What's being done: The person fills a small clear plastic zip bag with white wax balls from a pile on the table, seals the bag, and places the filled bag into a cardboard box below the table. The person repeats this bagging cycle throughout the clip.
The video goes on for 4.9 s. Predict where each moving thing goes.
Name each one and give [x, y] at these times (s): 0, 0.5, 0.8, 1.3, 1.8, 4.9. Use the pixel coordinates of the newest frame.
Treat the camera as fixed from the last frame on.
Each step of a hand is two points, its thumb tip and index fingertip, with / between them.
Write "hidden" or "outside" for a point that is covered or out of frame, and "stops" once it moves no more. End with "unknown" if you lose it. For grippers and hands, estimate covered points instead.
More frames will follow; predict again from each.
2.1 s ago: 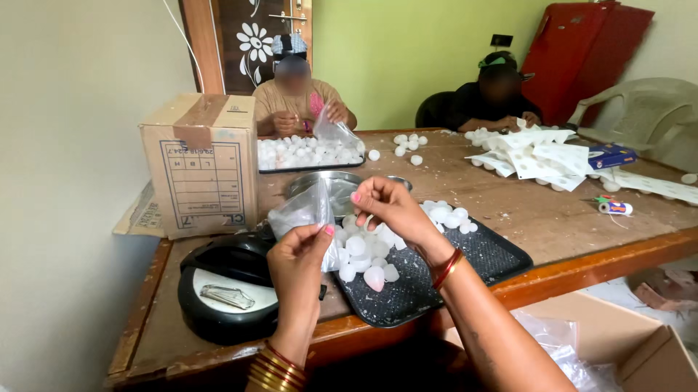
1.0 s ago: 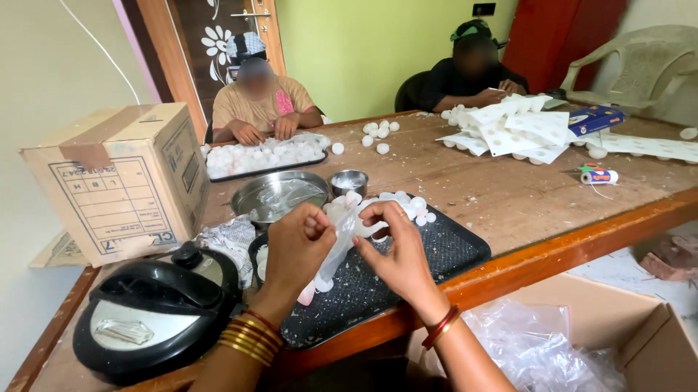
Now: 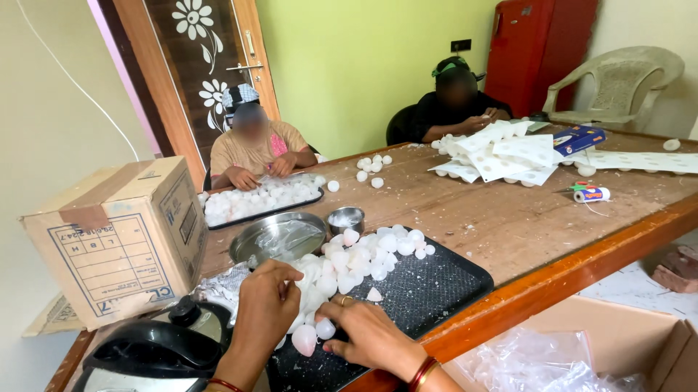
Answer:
small clear plastic zip bag: [305, 289] [313, 304] [320, 310] [323, 319] [323, 309] [344, 298]
white wax ball: [325, 328] [331, 287] [330, 288] [332, 297] [326, 305] hidden
left hand: [294, 288]/[299, 279] [310, 293]/[315, 283] [312, 287]/[318, 276] [321, 291]/[329, 279] [317, 284]/[325, 274] [331, 282]/[336, 269]
right hand: [329, 344]/[324, 317] [334, 301]/[335, 284] [336, 295]/[336, 279] [339, 312]/[343, 284] [372, 275]/[364, 270] unknown

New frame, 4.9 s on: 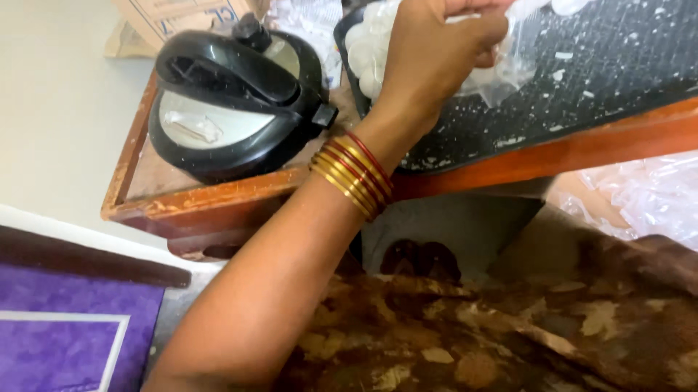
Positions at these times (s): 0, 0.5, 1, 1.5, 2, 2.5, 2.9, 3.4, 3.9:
small clear plastic zip bag: [504, 63] [453, 23] [448, 24] [461, 16] [448, 8] [475, 9] [477, 45] [475, 34] [479, 29]
white wax ball: hidden hidden hidden hidden [447, 97] outside hidden hidden hidden
left hand: [494, 27]/[506, 4] outside outside [434, 8]/outside outside [445, 12]/outside [467, 30]/outside [460, 16]/outside [459, 20]/outside

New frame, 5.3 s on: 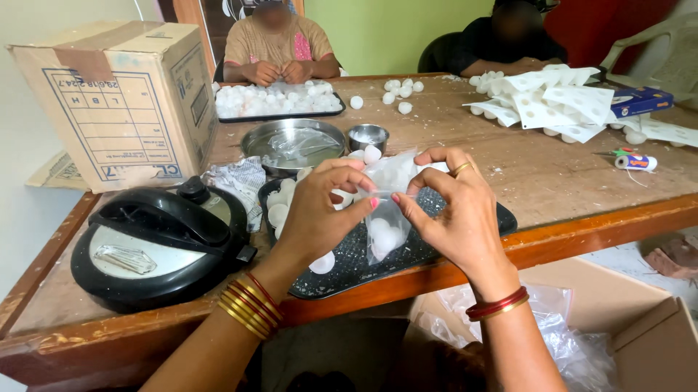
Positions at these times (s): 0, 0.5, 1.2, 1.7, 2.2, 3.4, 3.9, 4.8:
white wax ball: [378, 229] [360, 229] [375, 229] stops
left hand: [378, 205]/[373, 192] [359, 185]/[356, 157] [357, 185]/[353, 165] [364, 187]/[356, 158] [379, 197]/[370, 162] [357, 181]/[344, 154] stops
right hand: [401, 198]/[417, 189] [408, 193]/[422, 188] [433, 180]/[434, 172] [394, 194]/[398, 187] [394, 196]/[396, 189] [425, 184]/[428, 178] [437, 180]/[437, 175] [432, 181]/[434, 177]

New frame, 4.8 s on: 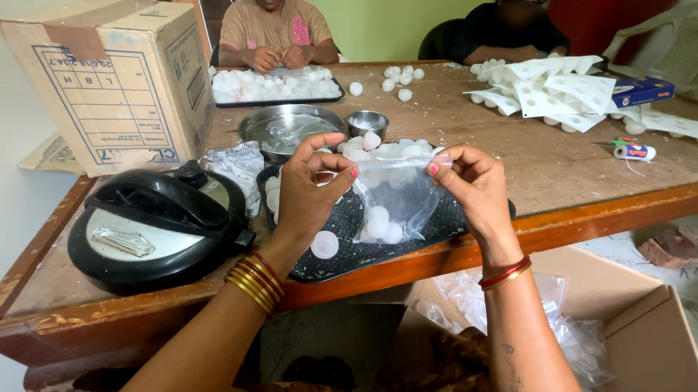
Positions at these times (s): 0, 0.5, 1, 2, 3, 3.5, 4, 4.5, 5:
left hand: [355, 171]/[343, 140] [356, 171]/[346, 140] [361, 175]/[351, 143] [375, 183]/[362, 144] [385, 187]/[369, 154] [375, 181]/[360, 151] [376, 187]/[358, 141] [381, 190]/[366, 148] [373, 187]/[357, 147]
right hand: [434, 169]/[436, 164] [431, 168]/[431, 167] [422, 170]/[423, 170] [406, 182]/[407, 181] [413, 189]/[417, 188] [433, 180]/[436, 177] [429, 180]/[432, 176] [411, 184]/[412, 179] [425, 178]/[427, 175]

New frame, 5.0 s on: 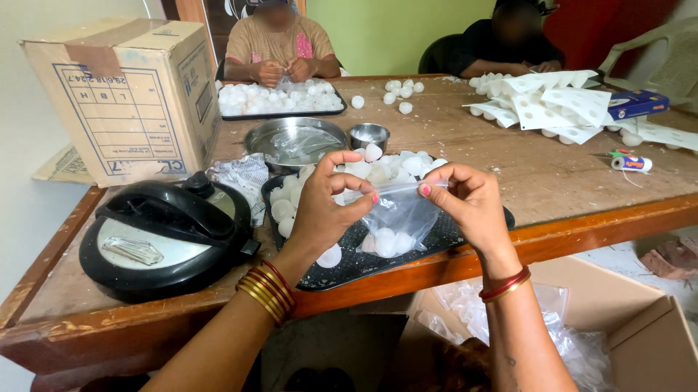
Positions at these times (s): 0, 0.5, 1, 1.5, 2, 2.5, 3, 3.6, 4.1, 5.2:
white wax ball: [385, 238] [399, 238] [383, 240] [378, 236] [377, 238] [376, 240] [376, 240] [377, 240] [377, 242] [362, 238]
left hand: [375, 199]/[360, 160] [365, 194]/[351, 157] [359, 178]/[336, 151] [352, 178]/[330, 154] [355, 181]/[337, 151] [368, 188]/[354, 159] [365, 187]/[351, 160] [371, 189]/[357, 157] [377, 195]/[364, 164] [358, 184]/[345, 160]
right hand: [425, 189]/[427, 187] [440, 184]/[441, 180] [439, 184]/[439, 179] [439, 185]/[442, 183] [438, 184]/[437, 178] [420, 190]/[420, 185] [428, 187]/[427, 182] [404, 197]/[406, 183] [408, 198]/[410, 194] [452, 177]/[447, 167]

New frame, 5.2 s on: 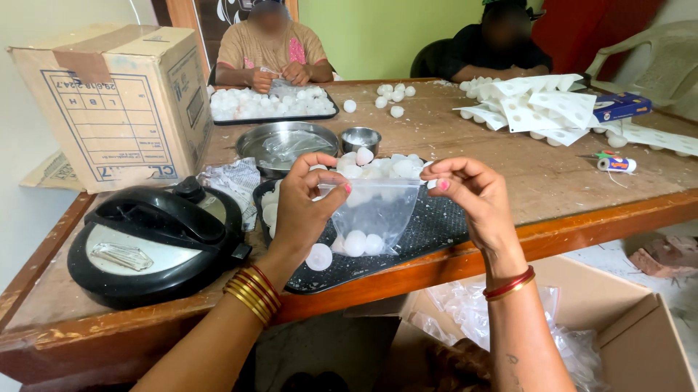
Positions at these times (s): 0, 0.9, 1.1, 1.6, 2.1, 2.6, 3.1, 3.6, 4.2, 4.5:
white wax ball: [356, 243] [355, 243] [355, 243] [354, 243] [359, 244] [374, 241] [372, 241] [364, 242] stops
left hand: [351, 190]/[337, 166] [366, 196]/[350, 164] [367, 196]/[351, 164] [368, 197]/[355, 169] [359, 195]/[344, 162] [345, 191]/[333, 159] [345, 188]/[329, 163] [339, 184]/[322, 161] [340, 186]/[325, 155] [351, 197]/[338, 160]
right hand: [442, 181]/[437, 172] [399, 198]/[398, 192] [393, 198]/[391, 191] [391, 199]/[391, 195] [404, 195]/[404, 192] [415, 189]/[416, 186] [418, 186]/[419, 182] [428, 184]/[428, 179] [428, 182]/[427, 176] [419, 185]/[419, 176]

